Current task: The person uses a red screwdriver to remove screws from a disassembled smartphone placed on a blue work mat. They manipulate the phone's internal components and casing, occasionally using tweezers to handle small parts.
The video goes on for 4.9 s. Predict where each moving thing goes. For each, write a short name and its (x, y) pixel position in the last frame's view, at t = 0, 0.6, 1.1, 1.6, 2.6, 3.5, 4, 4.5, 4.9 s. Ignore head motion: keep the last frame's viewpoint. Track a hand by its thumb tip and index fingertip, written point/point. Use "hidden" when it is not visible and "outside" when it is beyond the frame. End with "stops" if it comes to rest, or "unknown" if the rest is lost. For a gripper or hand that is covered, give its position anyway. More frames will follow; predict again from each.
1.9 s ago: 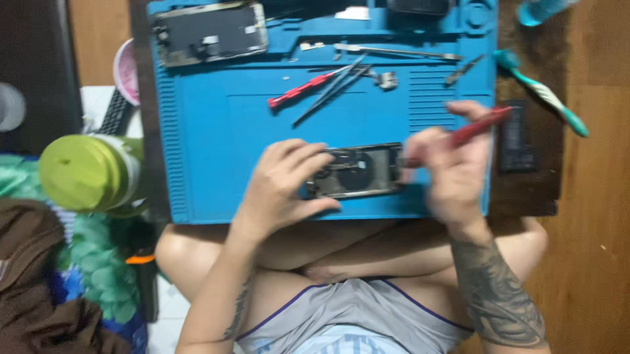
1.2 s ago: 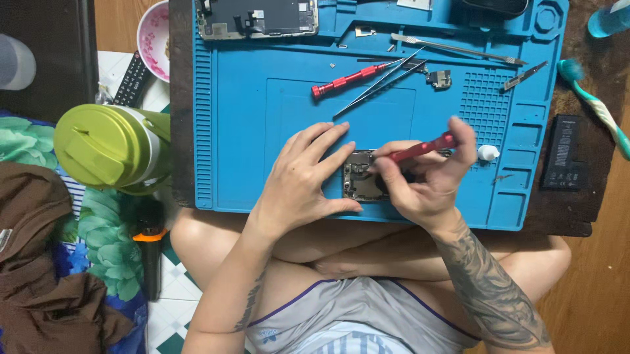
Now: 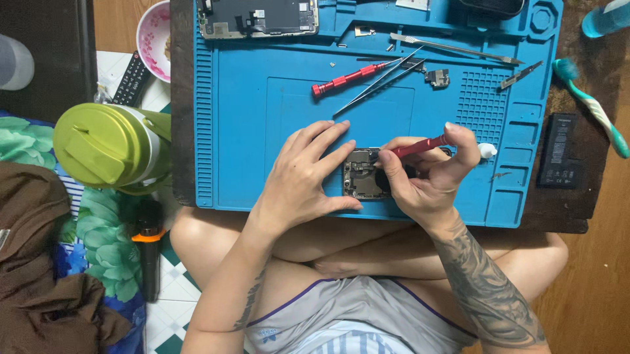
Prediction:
red precision screwdriver: (413, 148) (390, 166) (388, 162) hidden hidden (482, 220) (483, 236) (482, 231) (487, 231)
left hand: (365, 207)/(353, 143) (365, 207)/(354, 145) (366, 211)/(348, 141) (364, 211)/(351, 135) (365, 211)/(352, 136) (440, 187)/(432, 182) (528, 119)/(522, 119) (536, 120)/(528, 116) (515, 105)/(511, 99)
right hand: (386, 151)/(437, 135) (375, 171)/(386, 174) (375, 169)/(396, 168) (381, 165)/(418, 171) (386, 171)/(383, 155) (504, 218)/(532, 208) (503, 233)/(521, 227) (498, 229)/(518, 221) (508, 230)/(526, 221)

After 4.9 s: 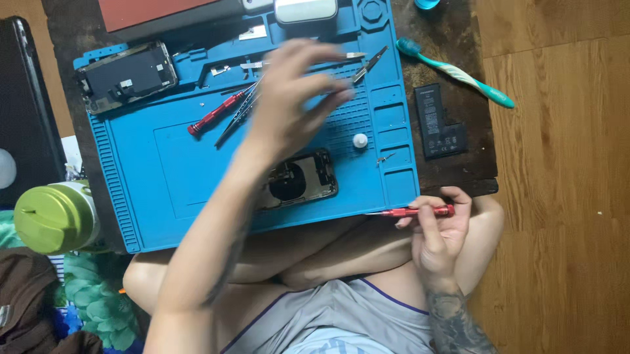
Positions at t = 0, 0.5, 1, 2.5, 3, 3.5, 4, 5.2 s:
red precision screwdriver: (413, 211) (377, 188) (327, 151) (249, 168) (217, 145) (193, 140) stops
red precision screwdriver: (220, 110) (220, 110) (220, 110) (220, 110) (220, 110) (213, 117) (258, 132) hidden
left hand: (351, 96)/(346, 92) (263, 218)/(238, 167) (250, 208)/(235, 175) (256, 207)/(234, 169) (249, 205)/(231, 173) (246, 204)/(225, 177) (245, 204)/(232, 170) (250, 204)/(234, 172)
right hand: (425, 206)/(443, 193) (375, 188)/(392, 171) (316, 153)/(336, 139) (239, 176)/(254, 180) (206, 166)/(193, 176) (220, 109)/(219, 103) (255, 151)/(259, 98) (243, 179)/(242, 172)

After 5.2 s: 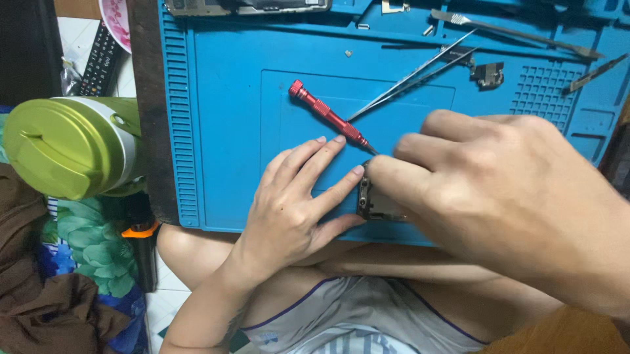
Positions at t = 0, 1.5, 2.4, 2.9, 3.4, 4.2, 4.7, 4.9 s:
red precision screwdriver: hidden (453, 178) hidden hidden hidden (493, 186) (504, 180) (505, 178)
left hand: (366, 216)/(361, 170) (372, 216)/(364, 166) (370, 211)/(357, 167) (359, 206)/(345, 176) (371, 215)/(359, 167) (394, 168)/(381, 168) (380, 164)/(390, 174) (375, 161)/(388, 171)
right hand: (392, 193)/(401, 187) (432, 183)/(485, 177) (338, 243)/(398, 206) (319, 252)/(358, 193) (380, 225)/(377, 182) (505, 177)/(544, 169) (515, 168)/(552, 161) (521, 167)/(554, 159)

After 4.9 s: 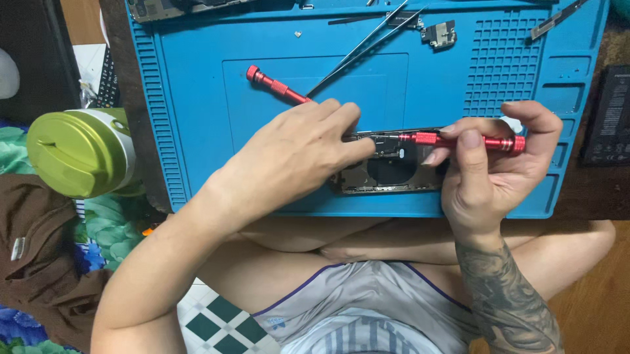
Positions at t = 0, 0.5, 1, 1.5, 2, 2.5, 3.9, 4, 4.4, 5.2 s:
red precision screwdriver: (457, 141) (462, 137) (461, 136) (461, 135) (460, 135) (462, 136) (451, 253) (436, 267) (401, 238) (407, 244)
left hand: (336, 140)/(348, 148) (347, 140)/(358, 143) (349, 143)/(362, 143) (352, 147)/(366, 145) (350, 147)/(354, 151) (362, 147)/(339, 157) (421, 104)/(420, 106) (484, 102)/(491, 99) (555, 101)/(584, 95) (514, 81)/(520, 60)
right hand: (473, 128)/(506, 116) (479, 125)/(511, 110) (480, 124)/(513, 108) (479, 123)/(512, 107) (479, 122)/(512, 106) (480, 124)/(512, 106) (459, 246)/(489, 236) (435, 266)/(452, 251) (401, 239)/(400, 219) (407, 241)/(405, 219)

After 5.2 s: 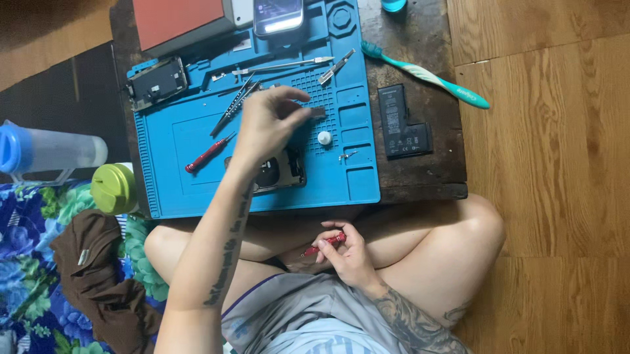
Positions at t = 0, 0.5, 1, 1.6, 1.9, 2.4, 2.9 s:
red precision screwdriver: (209, 153) (209, 153) (220, 147) (210, 143) stops
red precision screwdriver: (324, 245) (331, 239) (313, 252) (255, 152) (252, 153) (257, 168) (249, 166)
small metal shield plate: (317, 112) (323, 111) (334, 111) stops
left hand: (309, 108)/(310, 96) (313, 110)/(295, 94) (193, 162)/(195, 157) (227, 193)/(214, 167) (220, 189)/(213, 166) (224, 185)/(215, 157) (226, 182)/(216, 156)
right hand: (321, 241)/(323, 225) (327, 235)/(331, 229) (316, 254)/(321, 231) (252, 151)/(267, 147) (247, 156)/(263, 151) (253, 175)/(267, 166) (245, 170)/(259, 164)

